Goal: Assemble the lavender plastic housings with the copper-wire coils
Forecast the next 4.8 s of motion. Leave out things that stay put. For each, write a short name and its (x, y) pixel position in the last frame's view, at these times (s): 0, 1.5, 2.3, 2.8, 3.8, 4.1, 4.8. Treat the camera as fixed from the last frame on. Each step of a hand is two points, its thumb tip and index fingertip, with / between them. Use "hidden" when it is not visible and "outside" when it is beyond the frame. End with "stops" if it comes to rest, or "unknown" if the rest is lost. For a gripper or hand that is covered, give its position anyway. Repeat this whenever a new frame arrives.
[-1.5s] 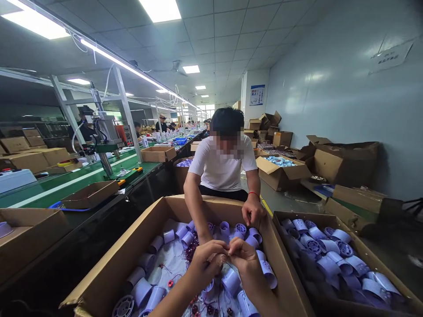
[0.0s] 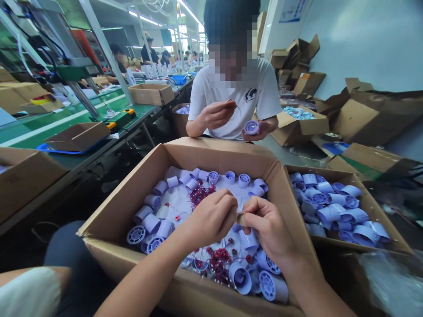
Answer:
left hand: (231, 207)/(235, 212) (235, 218)/(242, 219) (238, 224)/(244, 225) (242, 221)/(240, 228) (228, 215)/(231, 219) (236, 210)/(235, 215) (241, 210)/(233, 217)
right hand: (241, 219)/(251, 218) (240, 221)/(250, 226) (248, 220)/(251, 235) (249, 223)/(241, 227) (254, 215)/(253, 224) (252, 212)/(251, 220) (248, 212)/(242, 217)

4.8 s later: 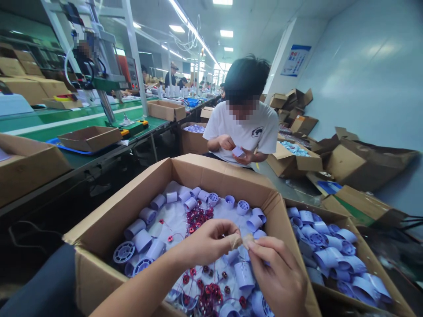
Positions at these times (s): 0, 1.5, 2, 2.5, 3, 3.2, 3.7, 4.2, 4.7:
lavender plastic housing: hidden hidden hidden (187, 197) (225, 213) (225, 213) (222, 224) (218, 223) (218, 226)
red copper-wire coil: hidden hidden hidden hidden (236, 217) (239, 217) (245, 218) (243, 223) (251, 226)
left hand: (248, 240)/(237, 247) (207, 201)/(201, 202) (192, 199)/(189, 199) (196, 205)/(195, 198) (225, 225)/(230, 202) (227, 225)/(231, 202) (220, 243)/(227, 218) (216, 234)/(231, 207) (213, 234)/(226, 211)
right hand: (254, 243)/(247, 248) (252, 242)/(253, 247) (237, 235)/(234, 232) (229, 238)/(226, 238) (234, 221)/(230, 213) (237, 223)/(232, 215) (244, 220)/(238, 220) (238, 226)/(237, 217) (249, 231)/(248, 224)

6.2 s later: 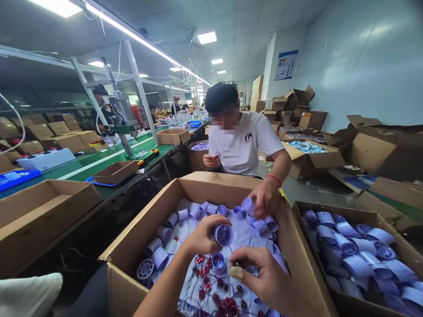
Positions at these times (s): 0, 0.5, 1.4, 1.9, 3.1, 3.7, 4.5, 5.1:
lavender plastic housing: (222, 233) (222, 235) (231, 243) (230, 243) (229, 255) hidden hidden hidden
lavender plastic housing: (219, 264) (219, 264) (219, 264) (219, 264) hidden hidden (221, 225) (227, 231)
red copper-wire coil: (236, 265) (234, 264) (235, 243) (232, 241) hidden hidden hidden hidden
left hand: (219, 247)/(231, 230) (218, 248)/(232, 231) (221, 257)/(240, 239) (220, 259)/(237, 241) (221, 270)/(241, 257) (221, 268)/(229, 256) (220, 238)/(225, 213) (220, 246)/(233, 219)
right hand: (230, 270)/(227, 266) (229, 271)/(224, 270) (241, 245)/(232, 240) (239, 244)/(229, 240) (240, 249)/(226, 230) (279, 204)/(268, 207) (234, 275)/(226, 272) (231, 238)/(217, 233)

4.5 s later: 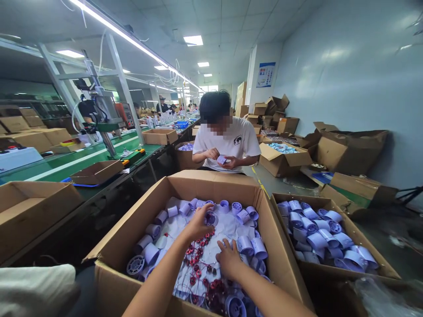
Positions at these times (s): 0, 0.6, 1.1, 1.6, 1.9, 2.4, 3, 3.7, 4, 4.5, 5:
lavender plastic housing: (210, 218) (215, 223) (214, 225) (210, 225) (209, 223) (206, 220) (205, 217) (211, 219) (212, 219) (212, 220) (218, 224)
red copper-wire coil: hidden (216, 221) (216, 221) (217, 231) (224, 232) (225, 231) (227, 229) (231, 234) (231, 233) (230, 228) (221, 222)
left hand: (209, 229)/(213, 207) (209, 236)/(221, 211) (210, 238)/(220, 217) (213, 237)/(214, 224) (213, 233)/(212, 223) (211, 232)/(210, 219) (211, 227)/(211, 212) (207, 230)/(215, 213) (208, 231)/(216, 213) (210, 231)/(218, 214) (217, 235)/(224, 215)
right hand: (222, 263)/(215, 261) (219, 228)/(206, 225) (220, 225)/(212, 227) (217, 234)/(210, 233) (217, 241)/(215, 233) (217, 237)/(218, 235) (225, 229)/(220, 228) (225, 227)/(221, 223) (226, 224)/(222, 222) (225, 219)/(222, 218) (227, 226)/(217, 219)

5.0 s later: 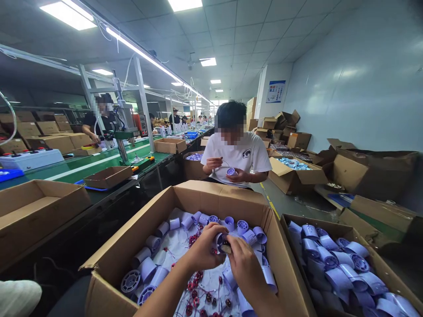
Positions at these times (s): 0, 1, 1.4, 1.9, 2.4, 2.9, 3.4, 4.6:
lavender plastic housing: (221, 243) (224, 253) (224, 250) (224, 253) (224, 257) (229, 256) (229, 256) (227, 251)
left hand: (219, 257)/(228, 234) (213, 270)/(232, 248) (218, 262)/(230, 241) (224, 260)/(231, 247) (223, 267)/(233, 251) (224, 268)/(230, 251) (225, 268)/(228, 252) (223, 260)/(231, 246)
right hand: (231, 247)/(220, 238) (224, 255)/(224, 236) (222, 252)/(221, 228) (222, 254)/(221, 230) (222, 254)/(220, 234) (223, 252)/(224, 238) (219, 252)/(223, 245) (220, 246)/(220, 237)

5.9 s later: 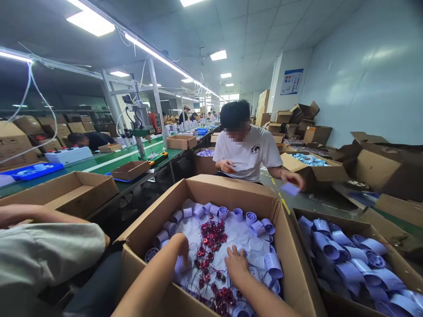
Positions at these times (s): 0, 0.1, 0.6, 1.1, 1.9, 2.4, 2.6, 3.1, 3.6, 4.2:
lavender plastic housing: (180, 264) (185, 259) (209, 225) (218, 222) (211, 217) (203, 213) (202, 217) (209, 218) (201, 212) (212, 214)
red copper-wire coil: hidden hidden (233, 225) (231, 223) (224, 225) (227, 229) (231, 228) (233, 232) (230, 231) (222, 233)
left hand: (200, 241)/(197, 240) (200, 251)/(196, 246) (209, 241)/(214, 226) (216, 231)/(225, 211) (207, 223)/(224, 207) (201, 216)/(218, 202) (202, 225)/(216, 209) (217, 228)/(219, 211) (202, 203)/(206, 205) (208, 210)/(213, 200)
right hand: (230, 266)/(220, 263) (229, 266)/(220, 268) (228, 226)/(223, 228) (223, 222)/(222, 220) (216, 235)/(217, 219) (223, 231)/(223, 230) (227, 229)/(228, 227) (229, 235)/(230, 234) (226, 233)/(228, 230) (217, 236)/(220, 236)

